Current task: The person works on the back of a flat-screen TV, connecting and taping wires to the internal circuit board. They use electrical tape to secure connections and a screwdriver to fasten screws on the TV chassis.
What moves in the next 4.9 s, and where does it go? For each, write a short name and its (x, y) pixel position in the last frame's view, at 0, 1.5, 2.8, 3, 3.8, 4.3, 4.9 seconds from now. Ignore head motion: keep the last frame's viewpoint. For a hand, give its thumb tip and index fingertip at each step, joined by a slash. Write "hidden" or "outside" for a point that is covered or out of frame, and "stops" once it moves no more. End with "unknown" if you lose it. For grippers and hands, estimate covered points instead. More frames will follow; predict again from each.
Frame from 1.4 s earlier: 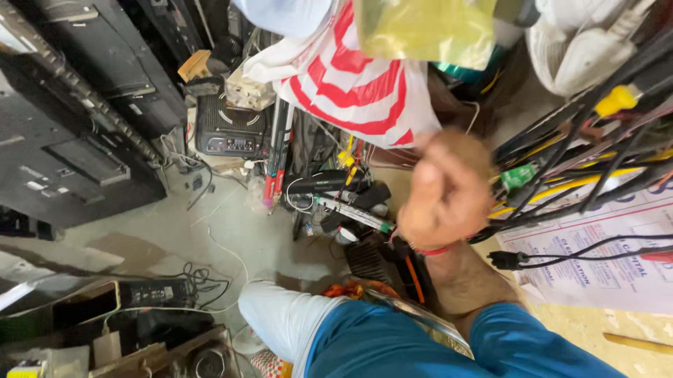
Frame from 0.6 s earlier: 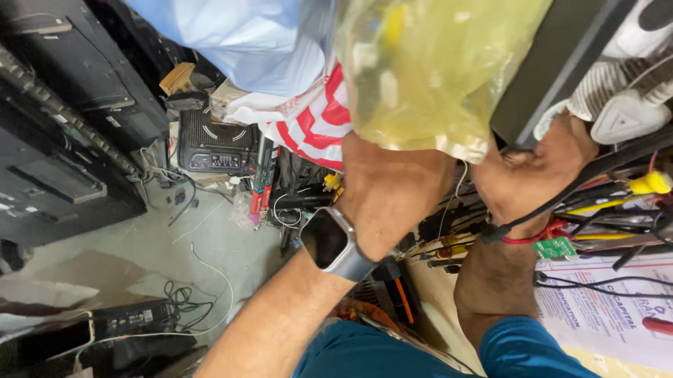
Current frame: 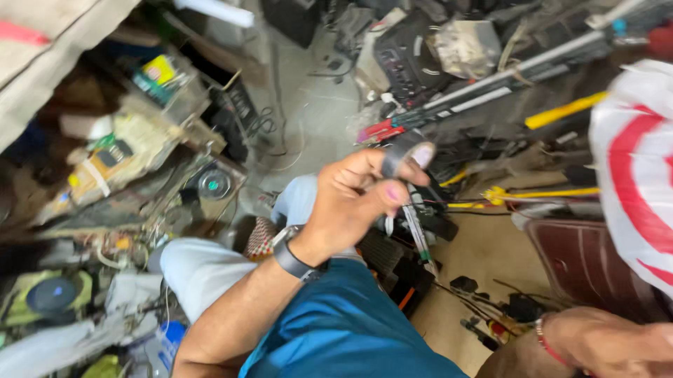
black electrical tape roll: (405, 156) outside hidden hidden hidden hidden hidden
right hand: (647, 317)/(646, 301) outside unknown

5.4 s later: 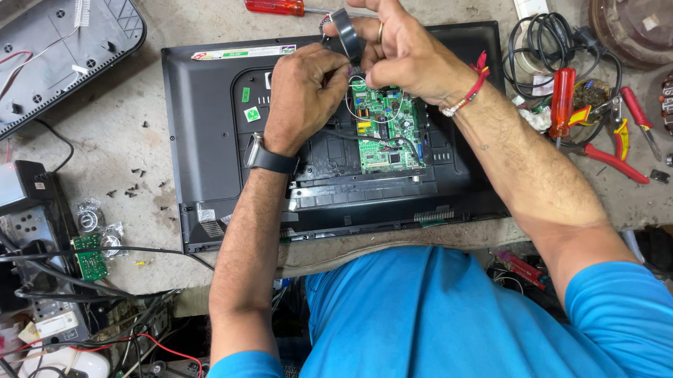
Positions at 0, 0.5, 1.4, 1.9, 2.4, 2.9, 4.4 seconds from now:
black electrical tape roll: (345, 34) (356, 47) (367, 62) (363, 66) (359, 75) (370, 71) hidden
thin red and white wires: (353, 82) (347, 85) (352, 89) (340, 90) (337, 90) (335, 92) (330, 98)
left hand: (344, 68)/(341, 68) (338, 60)/(333, 49) (338, 65)/(331, 58) (331, 64)/(332, 36) (324, 63)/(320, 57) (337, 72)/(333, 67) (323, 68)/(321, 74)
right hand: (370, 75)/(350, 2) (355, 77)/(351, 27) (348, 77)/(338, 43) (345, 72)/(342, 67) (347, 74)/(346, 72) (349, 74)/(349, 66) (335, 64)/(346, 77)

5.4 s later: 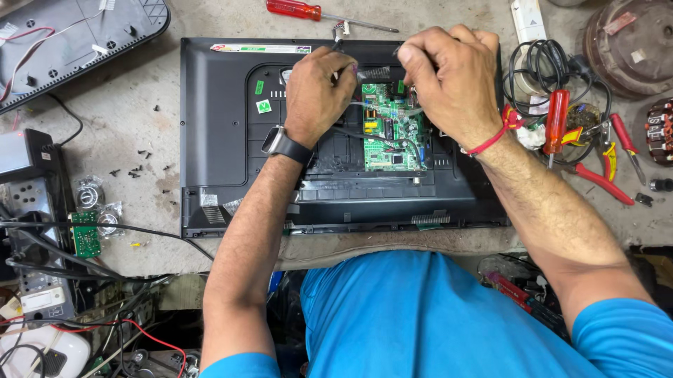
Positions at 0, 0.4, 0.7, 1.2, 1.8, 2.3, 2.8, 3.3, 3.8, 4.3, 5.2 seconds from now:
black electrical tape roll: (406, 55) (466, 64) (496, 75) (477, 81) (488, 91) (466, 42) (472, 48) (471, 74) (363, 119) (438, 46) (364, 47)
thin red and white wires: (355, 103) (352, 97) (357, 93) (357, 93) (360, 86) (378, 77) (413, 76) (401, 59) (362, 83) (357, 73) (352, 80)
left hand: (348, 66)/(351, 63) (329, 52)/(337, 43) (315, 45)/(321, 43) (322, 50)/(330, 42) (339, 53)/(330, 55) (359, 65)/(356, 54) (412, 69)/(402, 51) (392, 69)/(387, 64) (349, 59)/(358, 62) (349, 77)/(328, 23) (349, 75)/(348, 54)
right hand: (404, 49)/(407, 58) (481, 33)/(472, 49) (519, 39)/(506, 53) (500, 48)/(486, 61) (523, 59)/(505, 69) (458, 33)/(465, 24) (464, 45)/(482, 32) (447, 68)/(459, 59) (352, 122)/(356, 107) (408, 47)/(418, 32) (358, 66)/(359, 67)

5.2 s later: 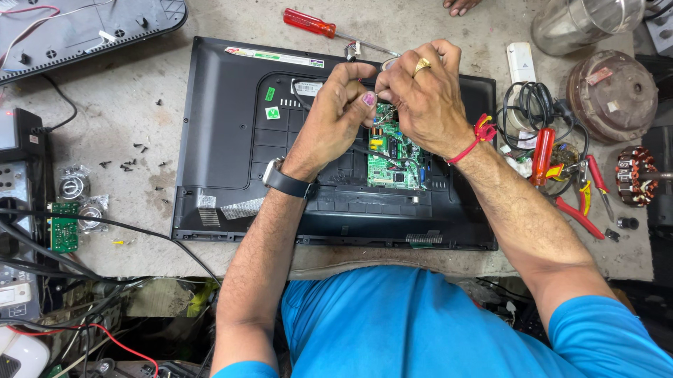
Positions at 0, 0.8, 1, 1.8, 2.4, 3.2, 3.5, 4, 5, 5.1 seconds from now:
black electrical tape roll: (390, 69) (373, 82) (374, 90) (377, 59) (405, 88) (377, 98) (374, 96) (372, 70) (389, 95) (390, 93)
thin red and white wires: (374, 99) (365, 107) (362, 112) (374, 107) (370, 101) (367, 107) (366, 108) (372, 100) (368, 106) (368, 106)
left hand: (373, 94)/(374, 73) (367, 96)/(358, 69) (365, 91)/(367, 75) (358, 92)/(360, 87) (358, 89)/(352, 88) (356, 86)/(351, 83) (354, 82)/(351, 82) (366, 90)/(360, 84) (357, 89)/(351, 87) (356, 89)/(352, 72)
right hand: (381, 86)/(382, 87) (375, 101)/(388, 56) (374, 106)/(384, 62) (393, 89)/(391, 26) (383, 94)/(394, 41) (411, 60)/(381, 61) (385, 99)/(386, 63) (383, 96)/(377, 43) (378, 107)/(372, 86) (378, 110)/(372, 88)

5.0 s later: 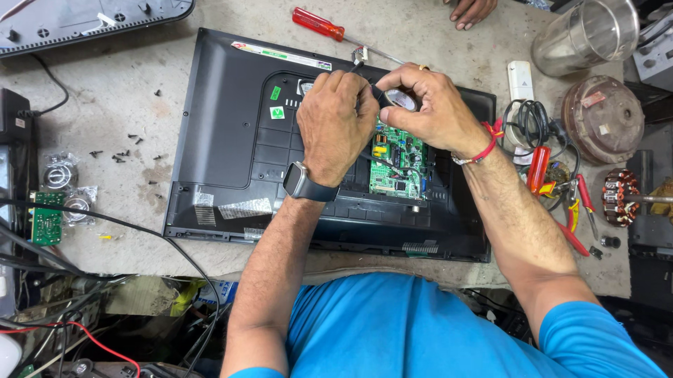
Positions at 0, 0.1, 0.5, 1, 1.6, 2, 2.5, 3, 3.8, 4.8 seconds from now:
thin red and white wires: (377, 111) (378, 112) (378, 113) (379, 115) (377, 106) (376, 108) (369, 112) (373, 103) (365, 109) (364, 116)
left hand: (368, 94)/(362, 91) (368, 94)/(365, 76) (373, 100)/(368, 94) (370, 97)/(365, 86) (382, 109)/(383, 101) (386, 109)/(374, 102) (371, 100)/(380, 93) (369, 101)/(369, 96) (369, 88)/(372, 70) (359, 94)/(361, 93)
right hand: (387, 114)/(382, 92) (386, 116)/(382, 93) (389, 111)/(386, 93) (393, 114)/(390, 98) (396, 117)/(394, 93) (392, 122)/(388, 96) (383, 123)/(397, 75) (383, 123)/(399, 76) (381, 84)/(382, 88) (376, 97)/(376, 94)

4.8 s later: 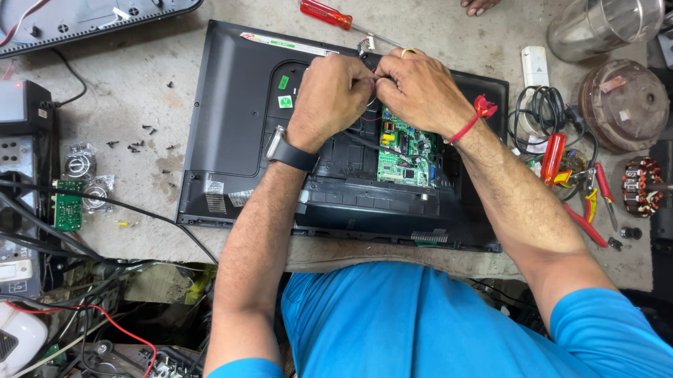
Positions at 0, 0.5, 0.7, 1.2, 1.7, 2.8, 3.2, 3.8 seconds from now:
thin red and white wires: (372, 104) (394, 93) (386, 91) (366, 85) (364, 82) (352, 100) (357, 104) (385, 109)
left hand: (367, 81)/(368, 81) (368, 76)/(365, 69) (369, 73)/(358, 65) (345, 69)/(353, 64) (345, 65)/(347, 67) (340, 59)/(339, 60) (361, 62)/(350, 67) (375, 76)/(371, 65)
right hand: (384, 84)/(385, 82) (368, 84)/(386, 79) (362, 130)/(381, 117) (497, 45)/(514, 43) (392, 42)/(395, 40) (337, 69)/(338, 73) (354, 91)/(354, 79) (379, 130)/(385, 128)

